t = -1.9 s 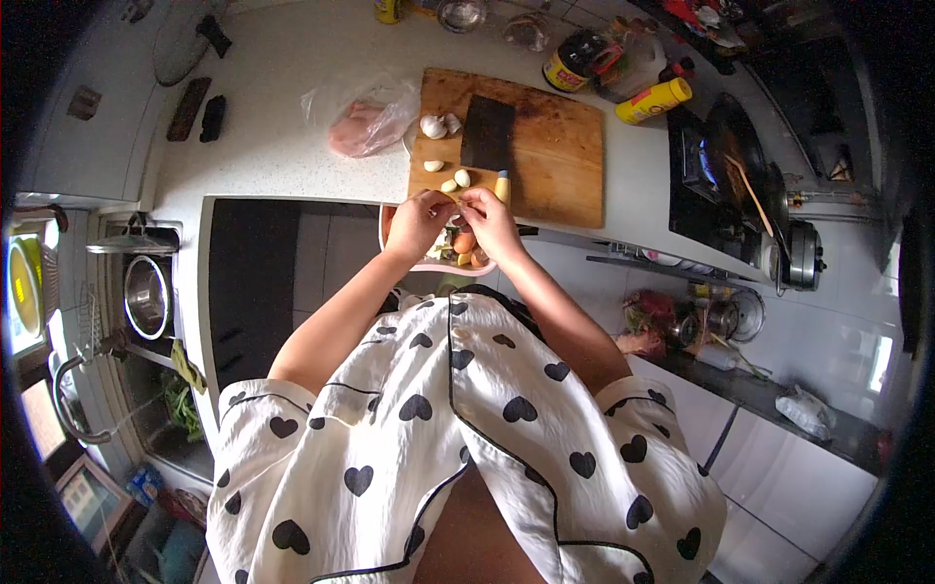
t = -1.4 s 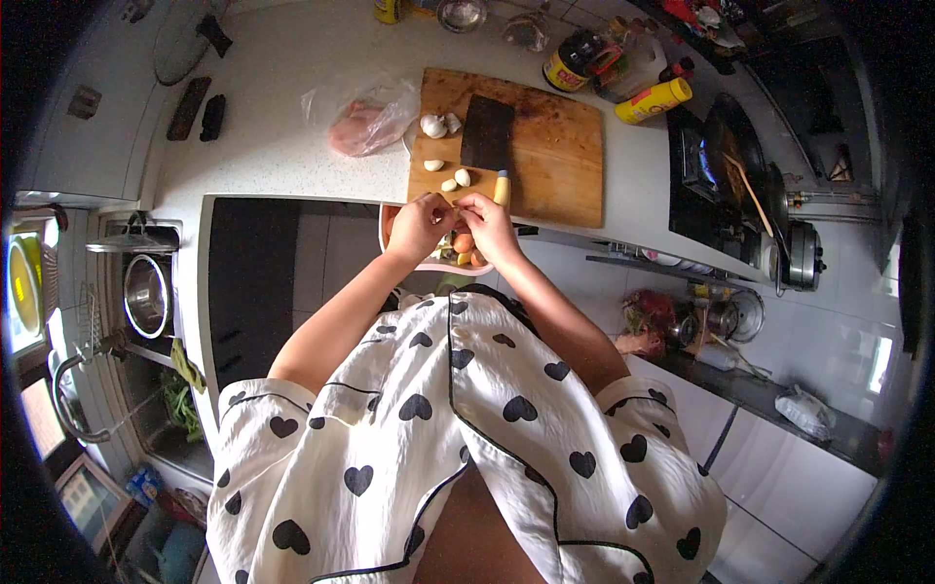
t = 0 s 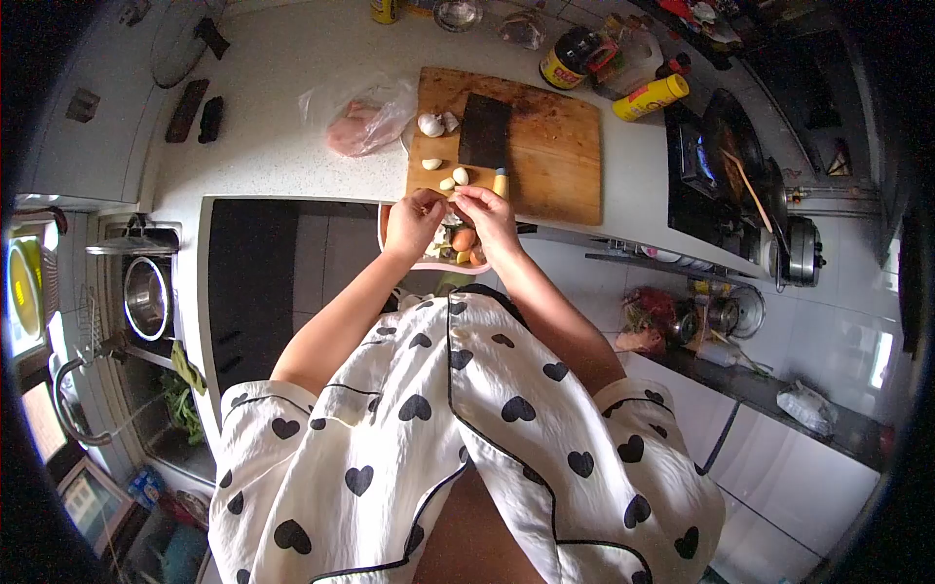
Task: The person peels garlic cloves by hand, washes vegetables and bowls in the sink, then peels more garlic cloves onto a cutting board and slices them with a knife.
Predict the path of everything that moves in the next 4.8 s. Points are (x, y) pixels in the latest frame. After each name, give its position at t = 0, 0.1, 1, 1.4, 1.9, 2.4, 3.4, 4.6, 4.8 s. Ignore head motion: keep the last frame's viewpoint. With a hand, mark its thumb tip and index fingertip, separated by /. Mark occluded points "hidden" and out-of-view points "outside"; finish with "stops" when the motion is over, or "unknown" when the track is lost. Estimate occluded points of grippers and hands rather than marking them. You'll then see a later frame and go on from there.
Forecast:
left hand: (442, 204)/(441, 203) (440, 205)/(438, 201) (425, 200)/(423, 198) (426, 211)/(421, 210) (447, 200)/(442, 199) (450, 212)/(440, 207) (450, 204)/(449, 198) stops

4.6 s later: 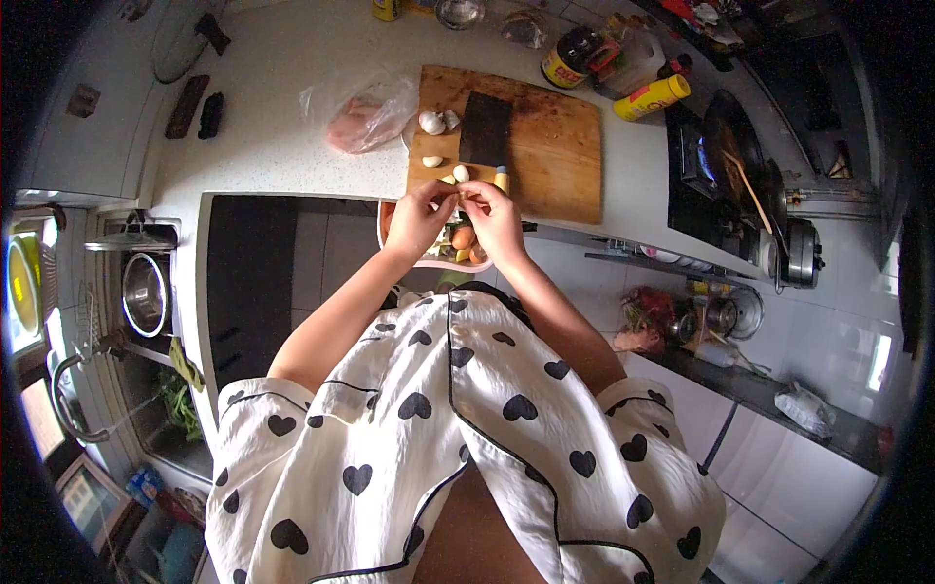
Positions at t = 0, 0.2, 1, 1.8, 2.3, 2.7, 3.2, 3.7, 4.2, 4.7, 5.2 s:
left hand: (454, 197)/(451, 192) (455, 200)/(452, 195) (451, 195)/(445, 190) (460, 194)/(456, 196) (450, 192)/(447, 189) (448, 187)/(449, 188) (438, 193)/(433, 192) (457, 196)/(455, 190) (453, 201)/(447, 196) (440, 203)/(438, 202) (432, 218)/(436, 206)
right hand: (465, 202)/(462, 190) (467, 202)/(465, 190) (466, 196)/(463, 187) (472, 195)/(472, 187) (463, 196)/(464, 184) (464, 193)/(465, 183) (476, 189)/(470, 179) (466, 197)/(465, 185) (470, 197)/(465, 185) (483, 192)/(477, 181) (473, 197)/(470, 191)

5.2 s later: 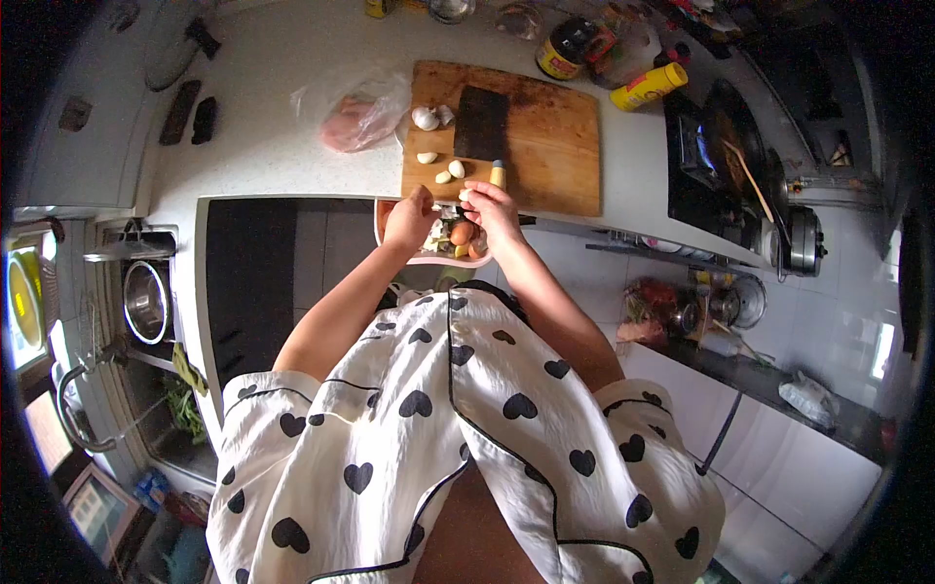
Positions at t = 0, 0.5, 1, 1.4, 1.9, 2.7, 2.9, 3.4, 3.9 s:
small garlic clove: (465, 194) (462, 178) (440, 164) (440, 164) (440, 164) (440, 164) (440, 164) (440, 164) hidden
left hand: (429, 215)/(432, 202) (440, 214)/(432, 212) (424, 173)/(421, 158) (423, 167)/(430, 166) (425, 193)/(419, 193) (427, 221)/(432, 215) (427, 216)/(424, 210) (437, 180)/(429, 148) (463, 180)/(451, 153)
right hand: (469, 192)/(466, 187) (458, 178)/(459, 170) (454, 167)/(452, 158) (485, 183)/(484, 171) (462, 191)/(460, 181) (469, 199)/(470, 189) (479, 197)/(480, 187) (483, 180)/(512, 162) (506, 172)/(515, 153)

